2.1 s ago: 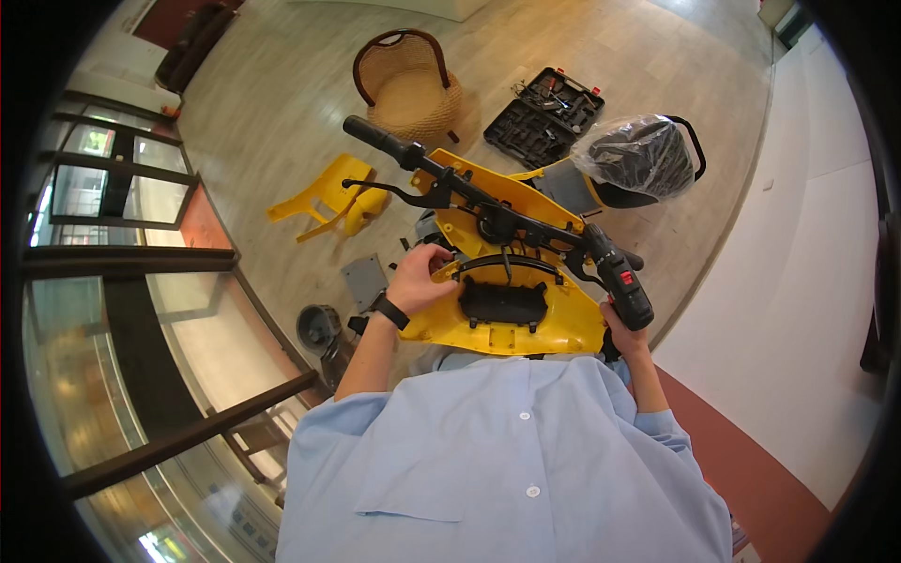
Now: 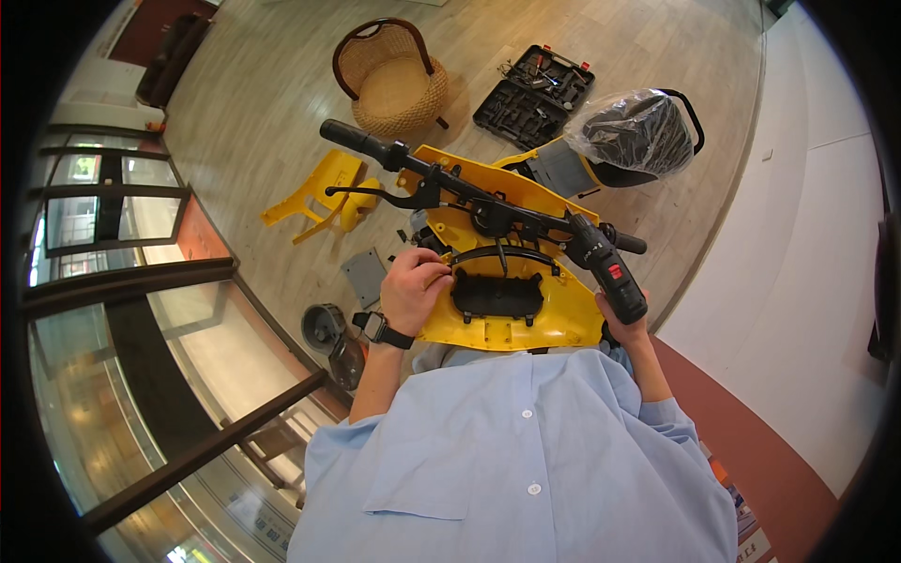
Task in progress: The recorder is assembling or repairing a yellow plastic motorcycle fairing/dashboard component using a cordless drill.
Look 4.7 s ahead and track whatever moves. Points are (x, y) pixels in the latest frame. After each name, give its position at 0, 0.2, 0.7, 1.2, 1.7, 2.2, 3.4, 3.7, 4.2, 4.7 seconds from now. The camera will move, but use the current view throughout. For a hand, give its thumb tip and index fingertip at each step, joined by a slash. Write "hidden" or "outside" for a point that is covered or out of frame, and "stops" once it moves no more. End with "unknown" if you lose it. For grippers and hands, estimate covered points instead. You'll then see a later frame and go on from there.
black and red cordless drill: (611, 273) (610, 272) (610, 271) (607, 271) (608, 269) (609, 268) (644, 231) (524, 252) (511, 243) (510, 243)
left hand: (446, 279)/(443, 270) (446, 280)/(442, 271) (446, 278)/(442, 270) (442, 276)/(440, 268) (442, 274)/(440, 265) (442, 275)/(440, 267) (451, 273)/(432, 260) (451, 273)/(433, 260) (452, 267)/(436, 251) (455, 266)/(438, 252)
right hand: (599, 299)/(603, 278) (598, 298)/(602, 277) (597, 297)/(601, 277) (597, 295)/(600, 276) (597, 295)/(599, 276) (598, 294)/(601, 279) (641, 279)/(638, 262) (549, 284)/(542, 265) (534, 277)/(528, 260) (537, 276)/(526, 255)

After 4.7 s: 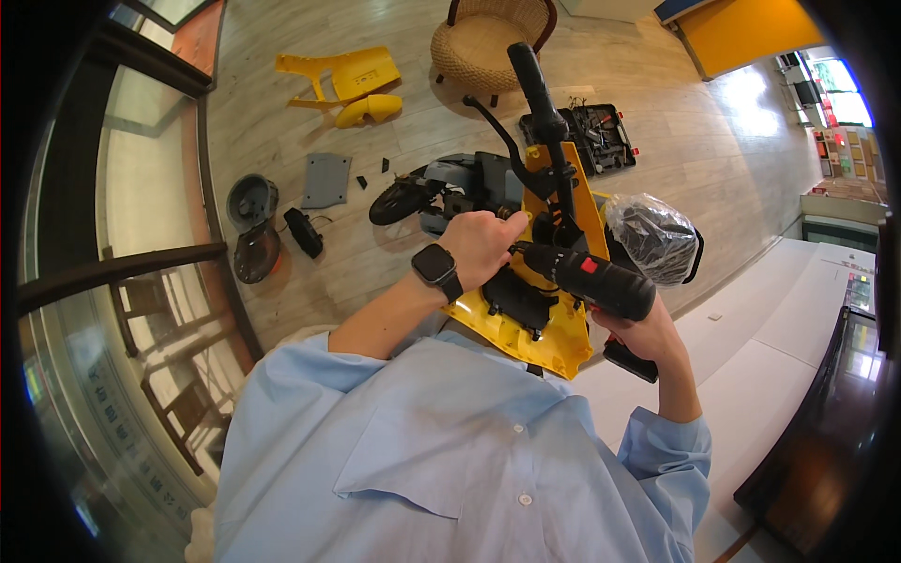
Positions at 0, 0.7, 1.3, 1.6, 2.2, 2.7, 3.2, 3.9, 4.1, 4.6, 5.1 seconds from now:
black and red cordless drill: (590, 277) (587, 275) (591, 252) (582, 259) (582, 254) (576, 256) (574, 258) (584, 276) (581, 276) (616, 315) (634, 338)
yellow dashboard cover with black display: (518, 305) (518, 304) (518, 303) (517, 304) (518, 304) (518, 304) (518, 304) (520, 303) (518, 305) (508, 314) (514, 329)
right hand: (597, 318)/(594, 295) (603, 317)/(602, 292) (606, 295)/(605, 290) (609, 298)/(607, 282) (605, 295)/(601, 272) (597, 295)/(594, 274) (593, 299)/(593, 279) (605, 313)/(604, 288) (609, 309)/(600, 283) (624, 349)/(620, 315) (620, 381)/(609, 349)

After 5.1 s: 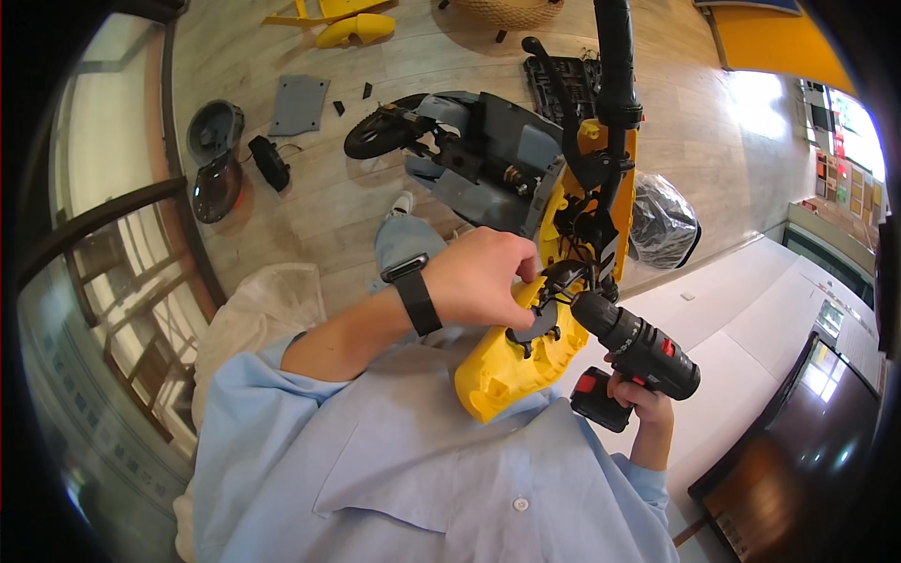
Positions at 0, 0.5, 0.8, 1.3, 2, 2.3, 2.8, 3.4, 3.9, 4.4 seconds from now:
left hand: (524, 315)/(522, 278) (529, 333)/(533, 287) (520, 331)/(545, 276) (533, 328)/(538, 279) (538, 329)/(543, 278) (533, 332)/(540, 277) (537, 333)/(537, 270) (535, 339)/(539, 275) stops
right hand: (620, 392)/(613, 355) (616, 396)/(606, 358) (631, 404)/(616, 372) (628, 402)/(630, 381) (640, 396)/(643, 370) (650, 397)/(647, 361) (648, 402)/(628, 376) (640, 401)/(639, 368) (645, 395)/(640, 361) (643, 388)/(639, 356)

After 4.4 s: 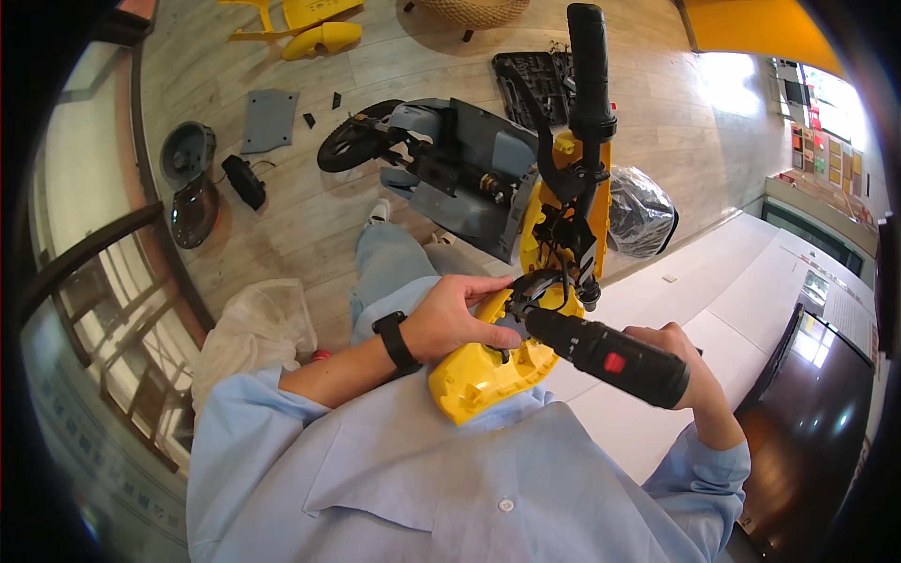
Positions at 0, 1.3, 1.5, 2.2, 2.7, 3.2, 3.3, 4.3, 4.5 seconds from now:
black and red cordless drill: (608, 355) (602, 355) (607, 363) (602, 326) (625, 323) (643, 377) (625, 388) (600, 393) (589, 390)
yellow dashboard cover with black display: (501, 342) (502, 348) (506, 345) (495, 345) (468, 336) (489, 330) (491, 335) (503, 348) (495, 342)
left hand: (516, 348)/(516, 284) (498, 341)/(507, 284) (498, 334)/(519, 283) (474, 293)/(496, 281) (442, 279)/(459, 279) (443, 244)/(472, 268) (451, 240)/(478, 270) (461, 251)/(489, 284) (437, 242)/(470, 275)
right hand: (628, 385)/(622, 355) (621, 389)/(616, 363) (617, 403)/(614, 370) (613, 378)/(612, 343) (631, 370)/(631, 341) (610, 388)/(619, 383) (597, 395)/(600, 391) (576, 397)/(585, 380) (566, 396)/(575, 378)

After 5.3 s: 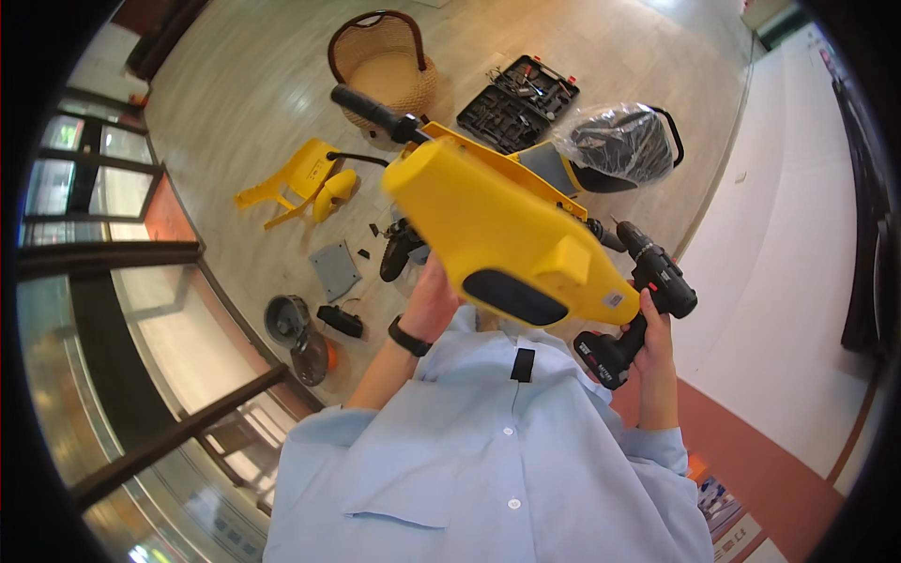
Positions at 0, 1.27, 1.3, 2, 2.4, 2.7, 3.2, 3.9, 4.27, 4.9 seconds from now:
black and red cordless drill: (657, 273) (655, 234) (656, 234) (650, 234) (650, 241) (647, 246) (642, 277) (627, 308) (622, 298) (629, 304)
yellow dashboard cover with black display: (507, 246) (563, 190) (563, 191) (549, 195) (550, 201) (548, 202) (511, 248) (497, 323) (500, 328) (483, 323)
left hand: (437, 255)/(461, 236) (531, 215)/(522, 186) (532, 212)/(522, 184) (491, 169)/(509, 162) (522, 195)/(516, 180) (518, 204)/(512, 187) (426, 231)/(461, 217) (436, 271)/(449, 241) (466, 268)/(472, 242) (417, 340)/(458, 265)
right hand: (644, 287)/(636, 280) (643, 234)/(632, 241) (642, 233)/(631, 241) (634, 233)/(624, 247) (631, 247)/(620, 251) (633, 255)/(621, 252) (612, 308)/(625, 282) (597, 339)/(615, 306) (602, 330)/(612, 301) (646, 347)/(625, 309)

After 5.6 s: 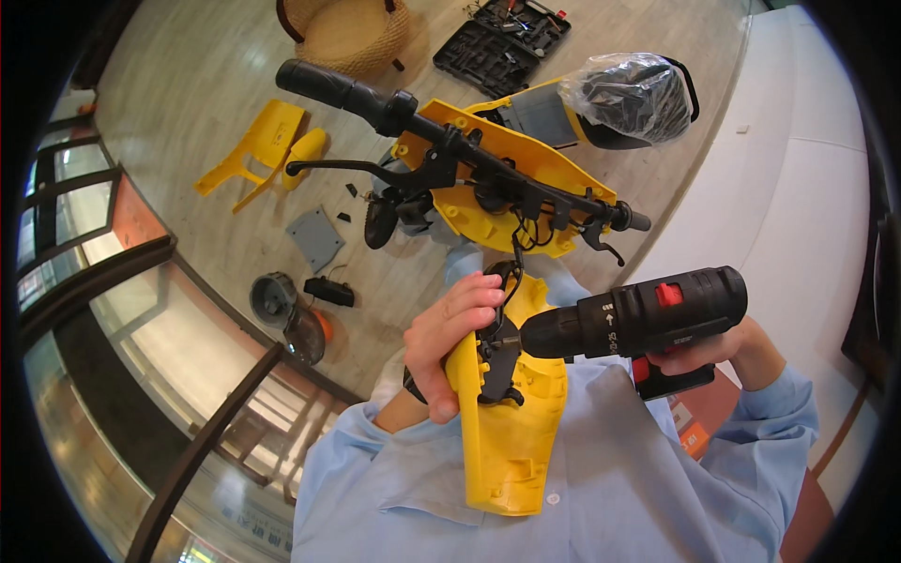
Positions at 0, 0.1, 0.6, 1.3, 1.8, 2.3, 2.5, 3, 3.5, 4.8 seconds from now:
black and red cordless drill: (641, 317) (640, 314) (651, 278) (696, 251) (643, 293) (637, 286) (640, 282) (636, 283) (639, 277) (688, 288)
yellow dashboard cover with black display: (507, 386) (505, 383) (496, 365) (466, 342) (516, 368) (515, 395) (516, 393) (515, 392) (517, 399) (510, 393)
left hand: (445, 417)/(487, 305) (440, 419)/(486, 306) (455, 328)/(455, 278) (416, 294)/(417, 245) (466, 349)/(473, 270) (458, 401)/(487, 287) (459, 402)/(491, 286) (459, 403)/(495, 285) (468, 409)/(500, 295) (495, 425)/(505, 285)
right hand: (659, 371)/(634, 342) (654, 370)/(630, 340) (664, 345)/(638, 322) (694, 281)/(666, 259) (637, 337)/(639, 298) (642, 335)/(636, 297) (647, 331)/(639, 293) (647, 318)/(641, 285) (651, 319)/(639, 293) (675, 316)/(674, 288)

